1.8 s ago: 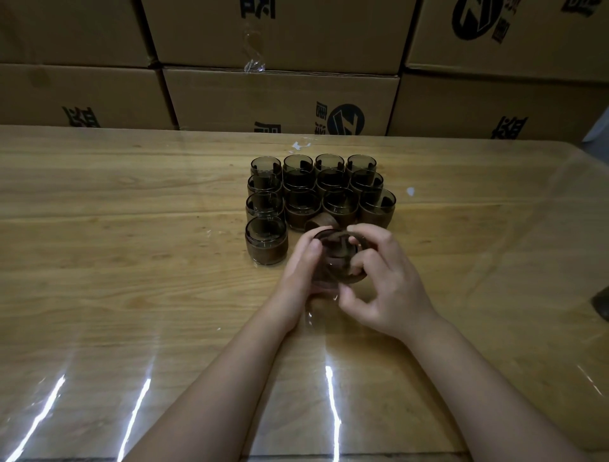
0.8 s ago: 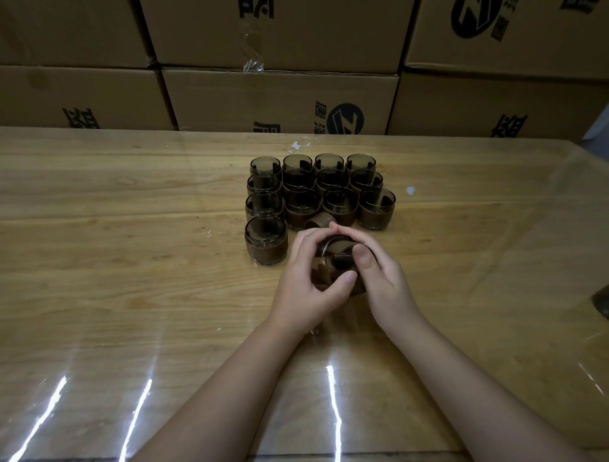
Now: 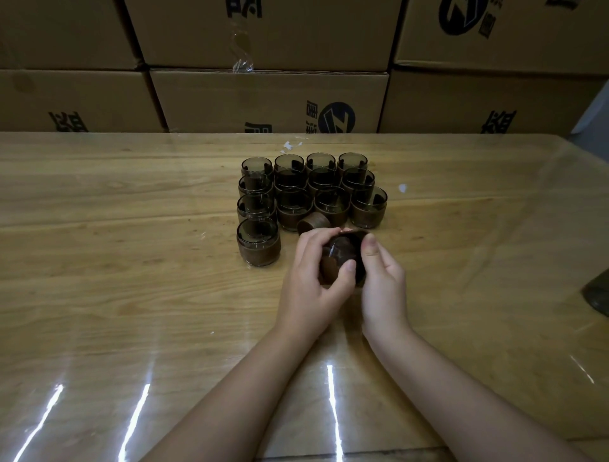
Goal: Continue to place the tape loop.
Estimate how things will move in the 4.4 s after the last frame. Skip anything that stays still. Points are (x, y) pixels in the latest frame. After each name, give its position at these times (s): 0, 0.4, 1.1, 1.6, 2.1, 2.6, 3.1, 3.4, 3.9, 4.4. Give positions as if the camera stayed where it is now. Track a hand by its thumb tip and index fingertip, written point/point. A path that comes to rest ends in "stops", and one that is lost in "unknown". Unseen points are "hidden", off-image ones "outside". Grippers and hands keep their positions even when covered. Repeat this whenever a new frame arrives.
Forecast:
smoked glass cup: (343, 257) (339, 250) (342, 251) (335, 246) (336, 245) (324, 265) (315, 240) (325, 238) (325, 237) (320, 236)
brown wood-look band: (338, 261) (320, 254) (341, 272) (337, 271) (337, 270) (326, 263) (316, 240) (325, 235) stops
left hand: (348, 258)/(341, 229) (341, 253)/(314, 226) (336, 246)/(328, 226) (315, 231)/(346, 232) (316, 231)/(340, 231) (311, 241)/(335, 239) (299, 230)/(325, 223) (305, 231)/(321, 221) (304, 232)/(310, 212) (325, 241)/(303, 211)
right hand: (363, 232)/(337, 232) (360, 230)/(330, 232) (362, 231)/(339, 220) (358, 227)/(344, 209) (358, 228)/(349, 208) (304, 275)/(307, 230) (319, 266)/(333, 216) (326, 259)/(343, 212) (335, 243)/(340, 212) (338, 241)/(354, 202)

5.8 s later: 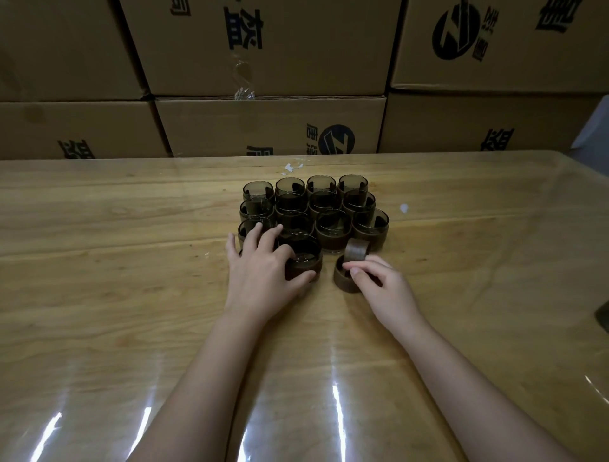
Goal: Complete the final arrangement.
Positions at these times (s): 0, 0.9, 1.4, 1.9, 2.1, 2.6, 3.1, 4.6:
smoked glass cup: (603, 317) (603, 317) (603, 317) outside (548, 248) (323, 258) stops
brown wood-look band: (356, 250) (353, 262) stops
brown wood-look band: (345, 277) (350, 291) stops
left hand: (312, 270)/(290, 258) (315, 273)/(313, 263) (337, 304)/(339, 278) (338, 302)/(341, 285) (331, 290)/(341, 284) (339, 287)/(331, 256) (324, 275)/(331, 263) (334, 275)/(308, 243)
right hand: (351, 267)/(338, 264) (366, 259)/(361, 276) (443, 234)/(441, 237) (576, 293)/(597, 313) (513, 248)/(521, 259) (346, 288)/(331, 282) (340, 296)/(348, 253) (348, 293)/(350, 253)

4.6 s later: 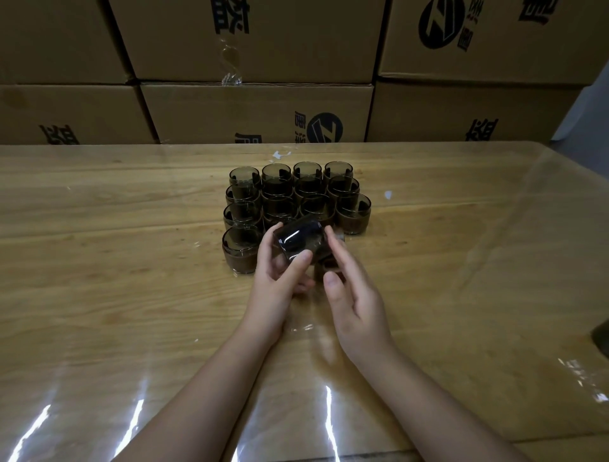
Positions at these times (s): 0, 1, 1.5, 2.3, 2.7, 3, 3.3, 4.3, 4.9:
smoked glass cup: (303, 242) (296, 240) (313, 255) (323, 247) (319, 252) (334, 245) (313, 262) (313, 269) (329, 283)
brown wood-look band: (336, 239) (336, 239) (336, 239) (336, 239) (336, 239) (336, 239) (336, 239) (329, 236) (364, 223)
left hand: (314, 253)/(291, 224) (308, 254)/(285, 226) (316, 257)/(307, 229) (314, 258)/(308, 227) (314, 257)/(304, 222) (313, 257)/(310, 224) (304, 247)/(308, 221) (343, 290)/(321, 255) (357, 307)/(329, 265)
right hand: (326, 268)/(329, 231) (328, 270)/(325, 235) (323, 268)/(333, 229) (332, 264)/(349, 228) (319, 270)/(340, 231) (343, 249)/(358, 225) (333, 259)/(324, 239) (337, 252)/(327, 230) (383, 237)/(383, 225)

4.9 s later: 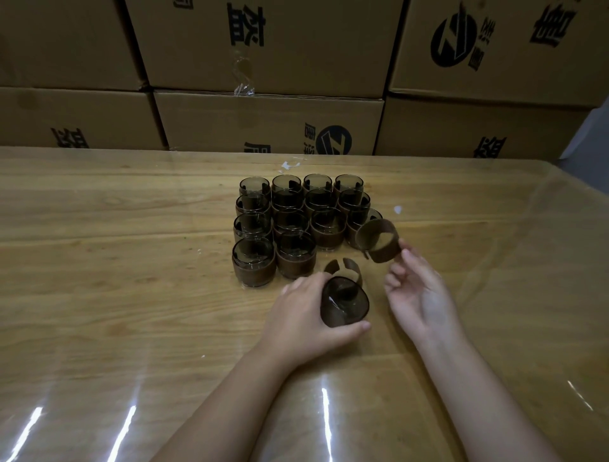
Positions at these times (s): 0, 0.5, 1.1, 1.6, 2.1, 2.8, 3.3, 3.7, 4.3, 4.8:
smoked glass cup: (344, 302) (334, 289) (340, 305) (336, 304) (349, 309) (352, 310) (354, 309) (353, 308) (346, 304) (347, 311)
brown wood-look band: (378, 240) (376, 268) (349, 292) (337, 296) (353, 295) (357, 295) (359, 294) (359, 291) (345, 298) (347, 302)
left hand: (371, 327)/(340, 281) (362, 314)/(343, 260) (338, 291)/(349, 276) (341, 296)/(348, 278) (346, 294)/(356, 279) (356, 299)/(350, 251) (355, 298)/(353, 262) (357, 294)/(354, 264) (365, 315)/(344, 236) (343, 274)/(340, 290)
right hand: (398, 255)/(398, 243) (388, 256)/(365, 258) (364, 269)/(349, 269) (337, 277)/(332, 269) (356, 280)/(340, 274) (358, 279)/(346, 275) (358, 276)/(346, 275) (356, 274)/(344, 275) (365, 262)/(333, 263) (345, 277)/(340, 263)

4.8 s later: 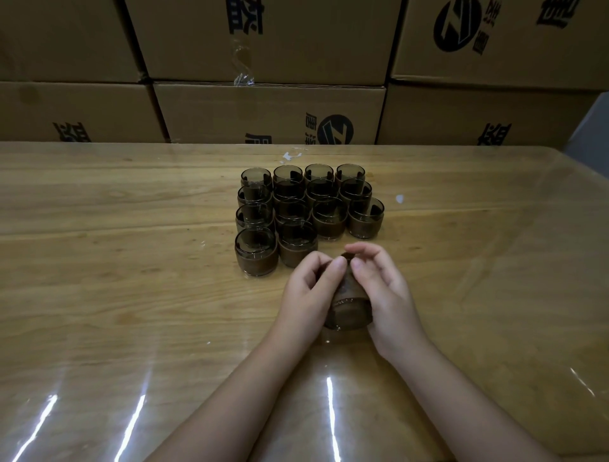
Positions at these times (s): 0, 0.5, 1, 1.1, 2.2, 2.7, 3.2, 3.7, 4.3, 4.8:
smoked glass cup: (348, 297) (356, 306) (366, 287) (370, 284) (337, 254) (407, 227) (361, 239) (339, 243) (349, 238) (349, 238)
brown wood-look band: (348, 289) (356, 300) (366, 280) (370, 278) (337, 255) (396, 239) (352, 247) (336, 254) (349, 251) (349, 251)
brown wood-look band: (347, 257) (347, 257) (347, 257) (347, 257) (347, 257) (358, 271) (356, 297) (359, 300) (358, 290) (363, 292)
left hand: (343, 261)/(341, 277) (344, 254)/(366, 291) (331, 243)/(348, 253) (351, 266)/(360, 270) (323, 254)/(320, 230) (362, 297)/(363, 252) (369, 309)/(362, 309) (373, 313)/(364, 313) (361, 303)/(353, 296) (360, 305)/(363, 298)
right hand: (346, 265)/(340, 251) (358, 253)/(354, 259) (385, 239)/(379, 242) (389, 248)/(382, 241) (344, 269)/(355, 232) (382, 253)/(424, 222) (352, 258)/(376, 238) (333, 259)/(344, 233) (354, 240)/(359, 220) (599, 296)/outside

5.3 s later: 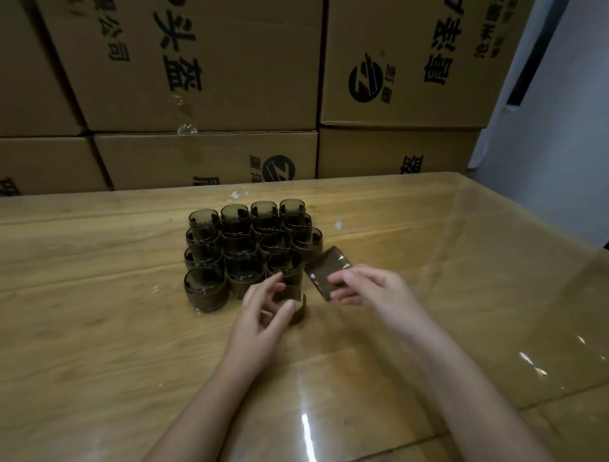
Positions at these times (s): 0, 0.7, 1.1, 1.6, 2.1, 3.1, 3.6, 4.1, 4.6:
smoked glass cup: (329, 272) (257, 285) (260, 279) (271, 289) (246, 272) (260, 286) (245, 273) (265, 289) (288, 269)
brown wood-look band: (290, 306) hidden hidden (275, 313) stops
left hand: (295, 303)/(284, 273) (239, 282)/(264, 287) (266, 288)/(248, 264) (267, 296)/(261, 273) (261, 287)/(232, 263) (268, 297)/(246, 271) (268, 291)/(232, 261) (249, 283)/(245, 255) (267, 290)/(261, 260)
right hand: (338, 272)/(326, 285) (261, 311)/(273, 270) (274, 303)/(282, 270) (280, 295)/(278, 264) (278, 296)/(273, 269) (274, 300)/(266, 275) (279, 298)/(278, 270) (270, 301)/(278, 262) (292, 282)/(311, 251)

